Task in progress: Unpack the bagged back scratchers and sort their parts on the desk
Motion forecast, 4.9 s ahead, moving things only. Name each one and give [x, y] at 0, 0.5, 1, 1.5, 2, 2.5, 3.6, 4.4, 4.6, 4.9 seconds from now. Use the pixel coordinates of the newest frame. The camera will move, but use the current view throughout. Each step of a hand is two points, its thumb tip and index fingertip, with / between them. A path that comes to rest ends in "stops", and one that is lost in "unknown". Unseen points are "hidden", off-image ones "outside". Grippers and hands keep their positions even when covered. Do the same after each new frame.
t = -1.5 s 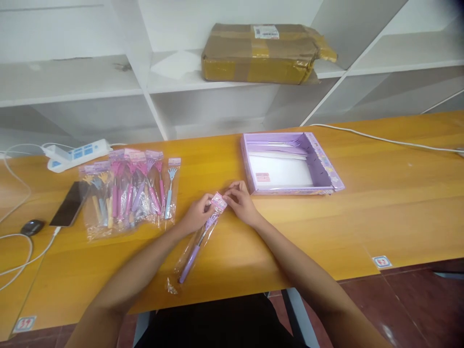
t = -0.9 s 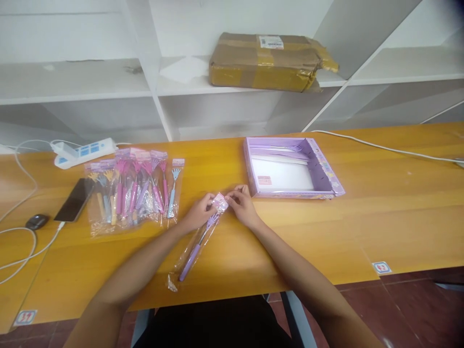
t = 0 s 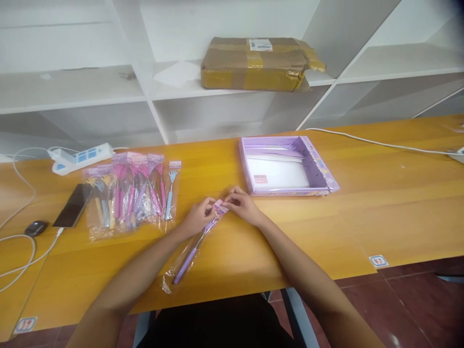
purple back scratcher: [204, 232] [196, 223] [225, 209] [231, 205] [230, 204] [227, 201] [213, 191] [225, 212] [224, 219] [223, 223]
purple handle grip: [186, 266] [192, 259] [207, 232] [213, 235] [212, 235] [218, 230] [207, 220] [203, 207] [200, 209] [198, 210]
clear plastic bag: [191, 249] [192, 232] [224, 208] [229, 205] [230, 202] [234, 175] [236, 173] [238, 169] stops
pink paper label: [220, 207] [221, 204] hidden hidden hidden hidden hidden [210, 228] stops
left hand: [217, 210]/[218, 206] [196, 191]/[194, 193] [210, 206]/[217, 202] [224, 222]/[226, 224] [224, 221]/[228, 222] [220, 239]/[229, 234] [210, 210]/[207, 223] [198, 202]/[198, 209] [197, 197]/[193, 208] [196, 196]/[192, 207]
right hand: [221, 203]/[224, 206] [223, 198]/[224, 199] [230, 195]/[225, 202] [250, 174]/[234, 171] [246, 184]/[225, 188] [250, 149]/[238, 165] [234, 162]/[232, 153] [206, 206]/[214, 218] [205, 209]/[213, 221] [204, 212]/[214, 225]

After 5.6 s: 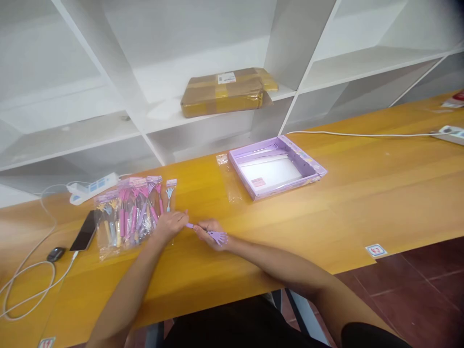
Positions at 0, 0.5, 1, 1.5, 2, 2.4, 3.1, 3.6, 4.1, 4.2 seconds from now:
purple back scratcher: [213, 234] [224, 224] [230, 249] [262, 323] [240, 288] [237, 333] [253, 318] [249, 331] [241, 291] [239, 288]
purple handle grip: [188, 225] [198, 221] [197, 255] [208, 325] [207, 304] [207, 292] [200, 325] outside hidden hidden
left hand: [187, 213]/[184, 223] [190, 211]/[188, 221] [195, 252]/[186, 258] [209, 335]/[195, 334] unknown
right hand: [195, 228]/[206, 240] [197, 215]/[211, 227] [200, 247]/[220, 260] [213, 323]/[247, 334] [206, 300]/[210, 302] [192, 345]/[226, 328] [215, 296]/[242, 344] [216, 306]/outside [200, 290]/[196, 300] [199, 286]/[197, 297]

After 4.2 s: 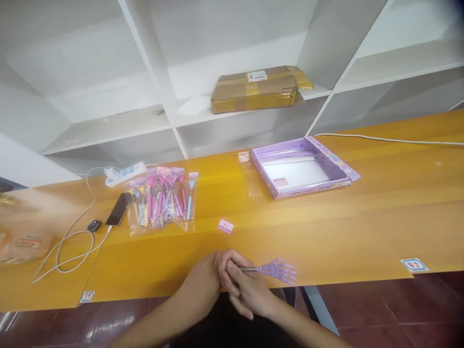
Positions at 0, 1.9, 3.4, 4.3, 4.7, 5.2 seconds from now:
purple back scratcher: [262, 270] [273, 267] [397, 283] [221, 176] [229, 179] [226, 178]
purple handle grip: hidden hidden [156, 243] [209, 180] stops
left hand: [229, 268]/[235, 269] [238, 269]/[234, 274] [166, 237]/[163, 246] [216, 189]/[214, 178] [206, 183]/[206, 177] [194, 188]/[191, 179]
right hand: [226, 260]/[223, 270] [235, 265]/[243, 278] [423, 267]/[368, 286] [227, 182]/[229, 183] [230, 183]/[228, 181] [226, 183]/[224, 182]

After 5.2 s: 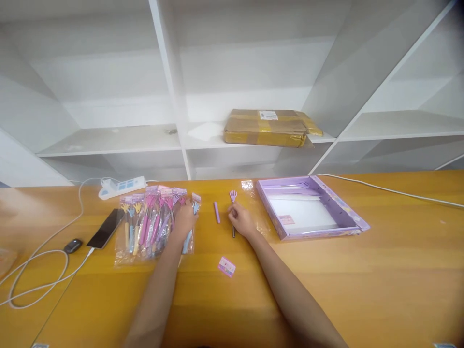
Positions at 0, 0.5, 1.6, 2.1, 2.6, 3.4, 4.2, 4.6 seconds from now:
purple back scratcher: [233, 210] [237, 224] stops
blue back scratcher: [195, 209] [215, 216] [216, 226] [203, 219] [233, 221] [209, 204] [241, 207] [251, 208]
blue handle grip: [187, 242] hidden hidden hidden [216, 250] [191, 235] [216, 215] [221, 211]
clear plastic bag: [191, 227] [209, 221] [212, 229] [195, 224] [240, 211] [253, 194] [249, 191] [249, 191]
pink paper label: [196, 198] [227, 199] [234, 214] [235, 253] [223, 263] stops
left hand: [196, 213]/[194, 202] [214, 229]/[224, 204] [216, 237]/[230, 213] [205, 231]/[210, 224] [228, 249]/[232, 245] [209, 216]/[213, 216] [224, 217]/[228, 211] [225, 211]/[219, 220]
right hand: [231, 213]/[228, 212] [230, 203]/[230, 193] [242, 209]/[241, 212] [235, 251]/[242, 249] [248, 199]/[242, 203] [260, 191]/[260, 193] [227, 207]/[237, 222] [222, 206]/[237, 221]

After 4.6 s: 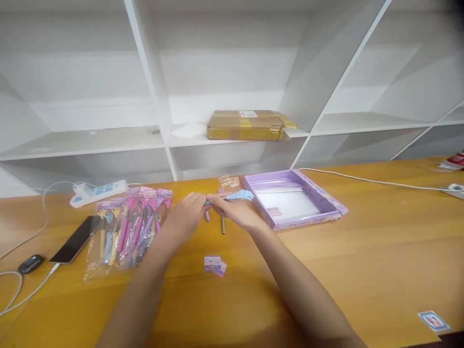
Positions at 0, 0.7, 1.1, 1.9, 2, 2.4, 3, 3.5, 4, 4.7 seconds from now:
blue back scratcher: [236, 196] [300, 174] [273, 167] [223, 200] [223, 201] stops
blue handle grip: [206, 204] [181, 193] [180, 200] [206, 211] stops
pink back scratcher: hidden hidden hidden hidden hidden [165, 206] [204, 194] [210, 201] [202, 205] [187, 201]
clear plastic bag: [170, 225] [170, 225] [170, 225] [170, 225] [170, 225] [167, 223] [201, 196] [211, 199] [202, 205] [191, 198]
pink paper label: [165, 192] [165, 192] [165, 192] [165, 192] [165, 192] [162, 193] [219, 180] [225, 185] [225, 188] [211, 268]
left hand: [210, 203]/[205, 213] [181, 194]/[176, 203] [178, 202]/[181, 201] [187, 207]/[187, 204] [171, 203]/[172, 202] [175, 213]/[169, 205] [196, 205]/[210, 189] [216, 204]/[214, 185] [209, 206]/[212, 186] [194, 203]/[188, 206]
right hand: [205, 194]/[223, 211] [269, 170]/[290, 187] [260, 181]/[273, 190] [223, 201]/[229, 204] [223, 201]/[230, 204] [227, 200]/[230, 203] [214, 191]/[215, 186] [229, 179]/[230, 175] [233, 182]/[231, 185] [212, 253]/[214, 242]

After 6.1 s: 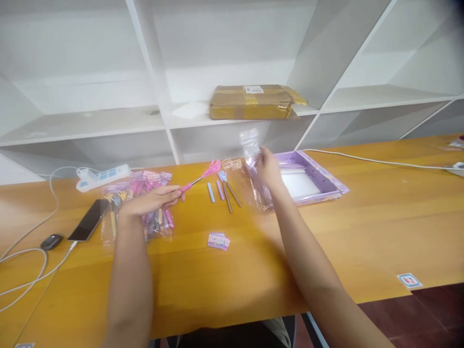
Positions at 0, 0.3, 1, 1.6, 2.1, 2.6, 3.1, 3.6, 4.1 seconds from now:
pink back scratcher: [207, 173] [213, 172] [244, 177] [250, 233] [253, 258] [264, 285] [251, 186] [190, 176] [181, 176]
pink handle grip: [184, 189] [188, 189] [212, 188] [216, 243] [223, 258] [220, 287] [184, 194] [197, 190] hidden
clear plastic bag: [254, 167] [241, 182] [250, 183] stops
left hand: [184, 193]/[183, 203] [188, 191]/[187, 201] [214, 190]/[206, 196] [210, 246]/[202, 251] [215, 269]/[217, 269] [213, 292]/[206, 294] [190, 201]/[190, 191] [199, 196]/[201, 188] [199, 195]/[198, 191]
right hand: [257, 156]/[257, 148] [239, 169]/[242, 159] [216, 179]/[235, 190] [228, 233]/[249, 247] [221, 253]/[241, 272] [242, 275]/[262, 299] [244, 189]/[254, 197] [220, 178]/[220, 174] [182, 182]/[185, 177]

